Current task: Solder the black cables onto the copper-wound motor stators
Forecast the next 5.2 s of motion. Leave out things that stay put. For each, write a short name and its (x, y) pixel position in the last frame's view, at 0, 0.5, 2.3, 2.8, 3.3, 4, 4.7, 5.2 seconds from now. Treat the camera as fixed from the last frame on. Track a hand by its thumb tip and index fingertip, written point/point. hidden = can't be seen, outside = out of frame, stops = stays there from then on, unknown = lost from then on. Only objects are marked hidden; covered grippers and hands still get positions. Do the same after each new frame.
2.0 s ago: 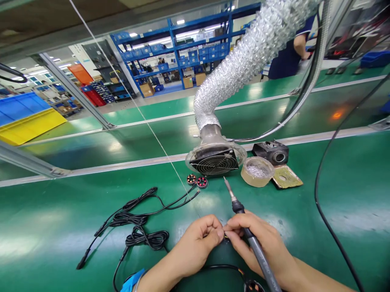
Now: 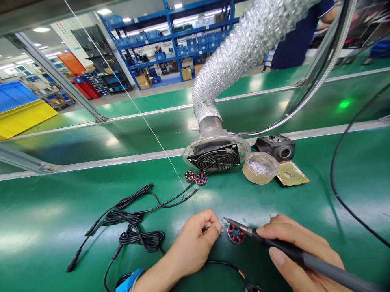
soldering iron: (299, 255) (276, 244) hidden (245, 235) (294, 250) (303, 257) (304, 259) (258, 249)
right hand: (273, 246)/(262, 237) (254, 232)/(243, 220) unknown

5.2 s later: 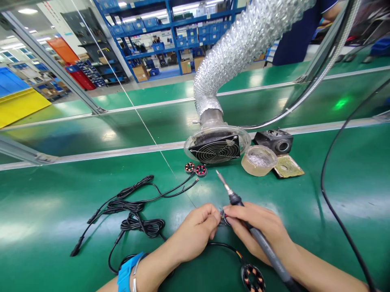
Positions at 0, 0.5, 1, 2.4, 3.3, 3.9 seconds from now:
soldering iron: (255, 233) (250, 242) (248, 241) (303, 243) (305, 248) (252, 228)
right hand: (234, 219)/(225, 214) (234, 227)/(223, 224) (231, 227)/(221, 223) (271, 233)/(259, 229) (275, 238)/(260, 229) (233, 215)/(224, 211)

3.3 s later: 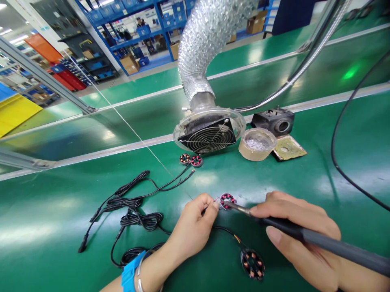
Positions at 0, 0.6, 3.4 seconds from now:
soldering iron: (303, 234) (249, 216) (118, 112)
bundled black cable: (141, 220) (141, 220) (65, 126)
left hand: (217, 201)/(211, 217) (212, 200)/(211, 213) (51, 144)/(48, 135)
right hand: (272, 225)/(256, 218) (229, 203)/(220, 201) (114, 122)/(117, 114)

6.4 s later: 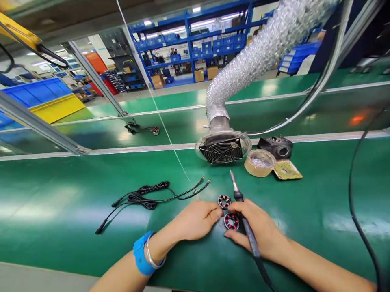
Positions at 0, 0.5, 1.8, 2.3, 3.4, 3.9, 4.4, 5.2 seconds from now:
soldering iron: (247, 225) (250, 226) (253, 223) (257, 219) (257, 219) (243, 212) (247, 219) (245, 223)
red-wound motor stator: (231, 221) (232, 225) (236, 223) (241, 218) (242, 215) hidden hidden hidden
bundled black cable: (142, 200) (142, 200) (140, 201) (150, 207) (163, 216) hidden hidden (159, 218)
left hand: (224, 212)/(222, 222) (229, 218)/(220, 224) (199, 201)/(200, 193) (176, 185)/(169, 192) (228, 207)/(227, 227) (228, 205)/(219, 216) unknown
right hand: (231, 230)/(230, 212) (231, 233)/(232, 213) (238, 229)/(237, 211) (242, 223)/(240, 204) (236, 216)/(235, 207) (226, 215)/(229, 202) (229, 223)/(232, 203) (232, 216)/(225, 210)

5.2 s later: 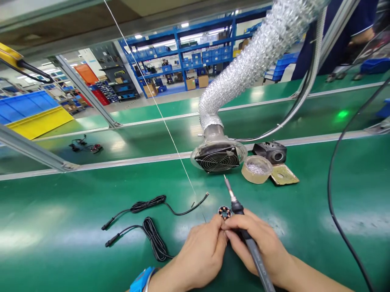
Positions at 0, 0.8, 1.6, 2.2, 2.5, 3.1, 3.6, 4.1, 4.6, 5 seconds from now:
soldering iron: (249, 239) (261, 248) (361, 227) (298, 248) (305, 260) (304, 260) (302, 261) (302, 256) (265, 244) (259, 251)
bundled black cable: (155, 238) (160, 232) (154, 230) (157, 228) (161, 226) stops
left hand: (227, 231)/(230, 236) (236, 227)/(227, 240) (220, 218)/(217, 225) (226, 225)/(225, 233) (227, 223)/(227, 232) (227, 226)/(228, 234) (227, 226)/(228, 235) (226, 225)/(227, 235) (229, 223)/(225, 234) (231, 223)/(226, 236)
right hand: (234, 231)/(227, 227) (250, 238)/(234, 233) (308, 200)/(305, 189) (277, 241)/(266, 229) (281, 251)/(270, 239) (280, 250)/(269, 238) (281, 252)/(267, 239) (283, 249)/(269, 231) (248, 230)/(236, 224) (246, 234)/(233, 228)

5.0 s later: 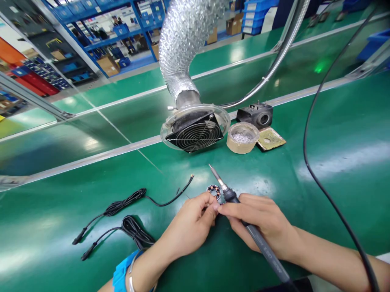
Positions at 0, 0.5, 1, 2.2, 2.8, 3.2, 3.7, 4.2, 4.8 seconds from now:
soldering iron: (251, 228) (252, 221) (242, 220) (298, 229) (299, 235) (302, 235) (272, 224) (252, 237) (270, 219)
bundled black cable: (138, 231) (139, 234) (143, 234) (143, 235) (143, 235) (144, 235) (144, 235) (140, 237) (144, 236)
right hand: (236, 213)/(222, 211) (233, 212)/(221, 206) (228, 208)/(217, 198) (269, 226)/(257, 215) (269, 230)/(254, 221) (277, 233)/(259, 218) (245, 210)/(234, 201) (235, 221)/(222, 220) (241, 210)/(232, 205)

